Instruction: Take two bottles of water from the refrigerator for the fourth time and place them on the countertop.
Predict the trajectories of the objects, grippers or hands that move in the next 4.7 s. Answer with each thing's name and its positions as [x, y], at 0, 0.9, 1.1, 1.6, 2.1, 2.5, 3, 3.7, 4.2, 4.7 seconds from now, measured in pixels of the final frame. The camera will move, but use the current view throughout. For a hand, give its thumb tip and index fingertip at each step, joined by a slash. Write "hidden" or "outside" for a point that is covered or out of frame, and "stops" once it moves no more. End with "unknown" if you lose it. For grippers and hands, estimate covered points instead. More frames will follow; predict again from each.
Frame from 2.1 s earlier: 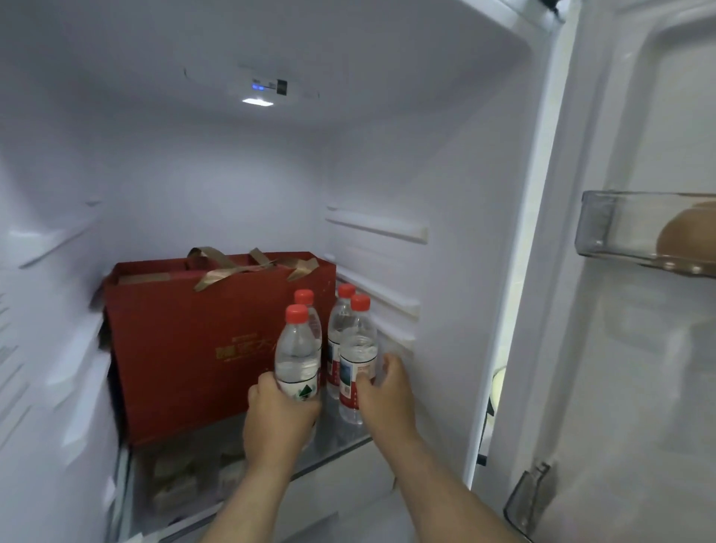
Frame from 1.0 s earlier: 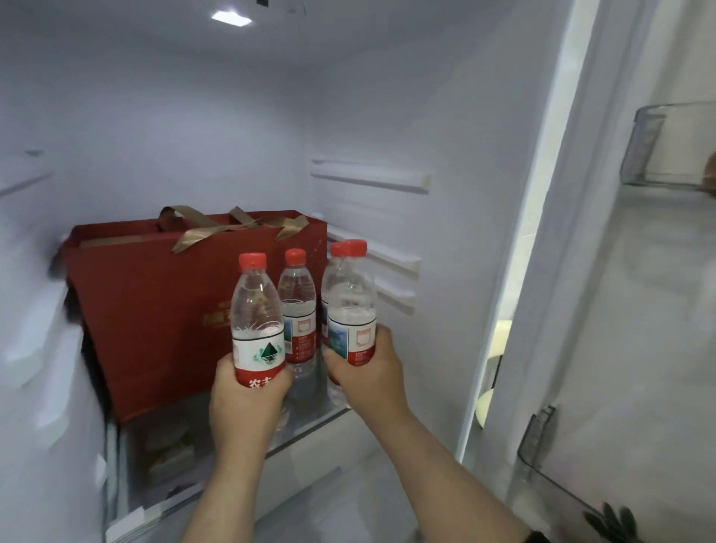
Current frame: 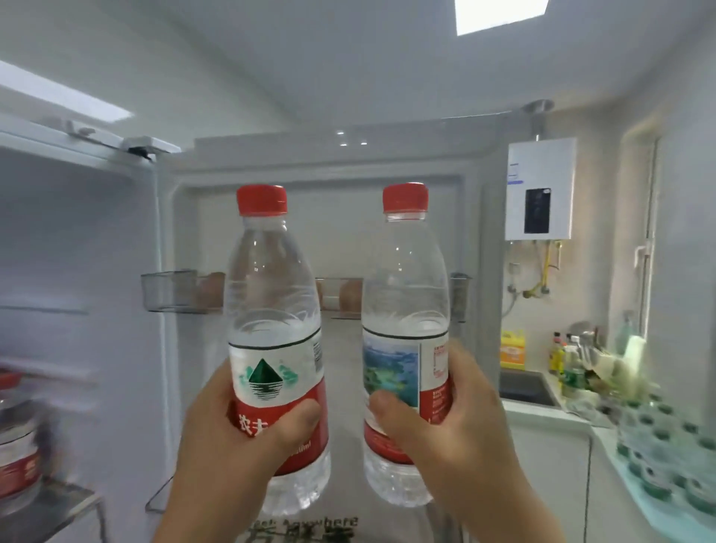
red-capped water bottle: [275, 353] outside outside outside outside outside outside outside outside outside
red-capped water bottle: [405, 347] outside outside outside outside outside outside outside outside outside
left hand: [313, 434]/[296, 362] outside outside outside outside outside outside outside/[708, 450] outside [692, 338]/[666, 321]
right hand: [370, 414]/[390, 365] outside outside outside outside outside outside outside outside outside

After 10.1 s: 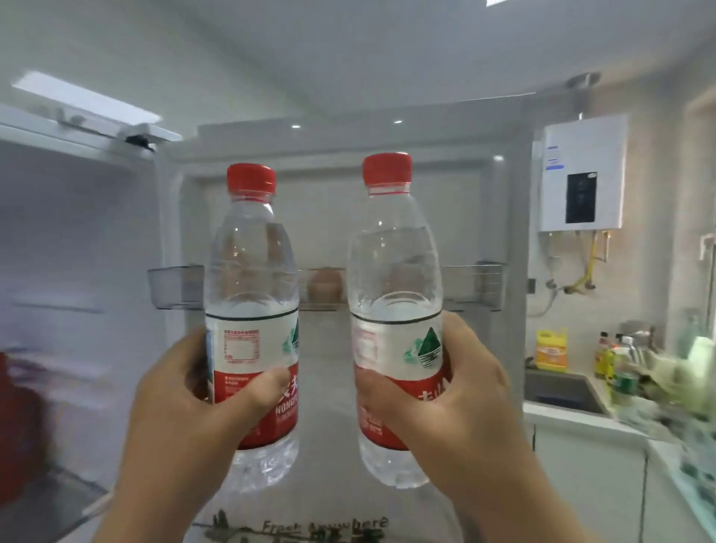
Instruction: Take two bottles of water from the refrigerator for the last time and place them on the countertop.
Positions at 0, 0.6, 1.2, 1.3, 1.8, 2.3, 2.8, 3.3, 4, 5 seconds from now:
red-capped water bottle: [253, 330] outside outside outside outside outside outside outside outside hidden
red-capped water bottle: [396, 325] outside outside outside outside outside outside outside outside hidden
left hand: [281, 395]/[265, 334] outside outside outside outside outside outside outside outside outside
right hand: [358, 392]/[385, 345] outside outside outside outside outside outside outside outside outside

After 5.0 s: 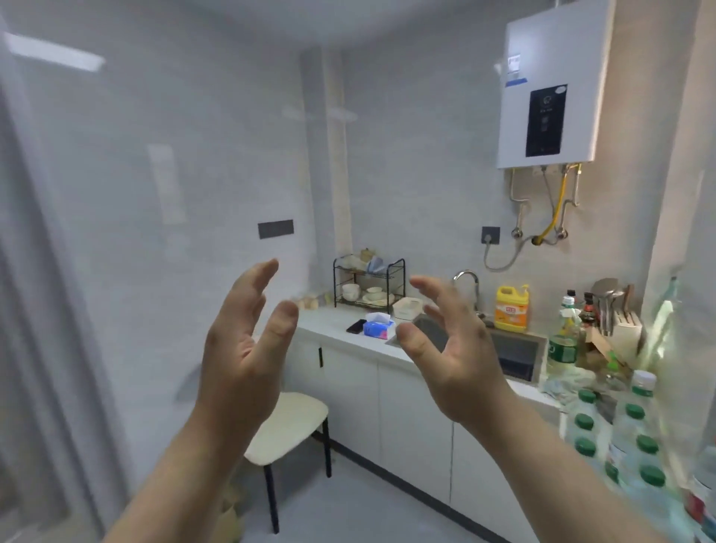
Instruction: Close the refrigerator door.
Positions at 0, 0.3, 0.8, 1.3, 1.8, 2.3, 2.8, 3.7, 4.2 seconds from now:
white refrigerator door: [50, 347] [50, 347] [50, 347] [50, 347] outside outside outside outside outside
left hand: [289, 304]/[279, 257] outside unknown
right hand: [406, 327]/[406, 278] [213, 343]/[216, 274] outside outside [67, 299]/[81, 235] [67, 365]/[39, 292] outside outside outside

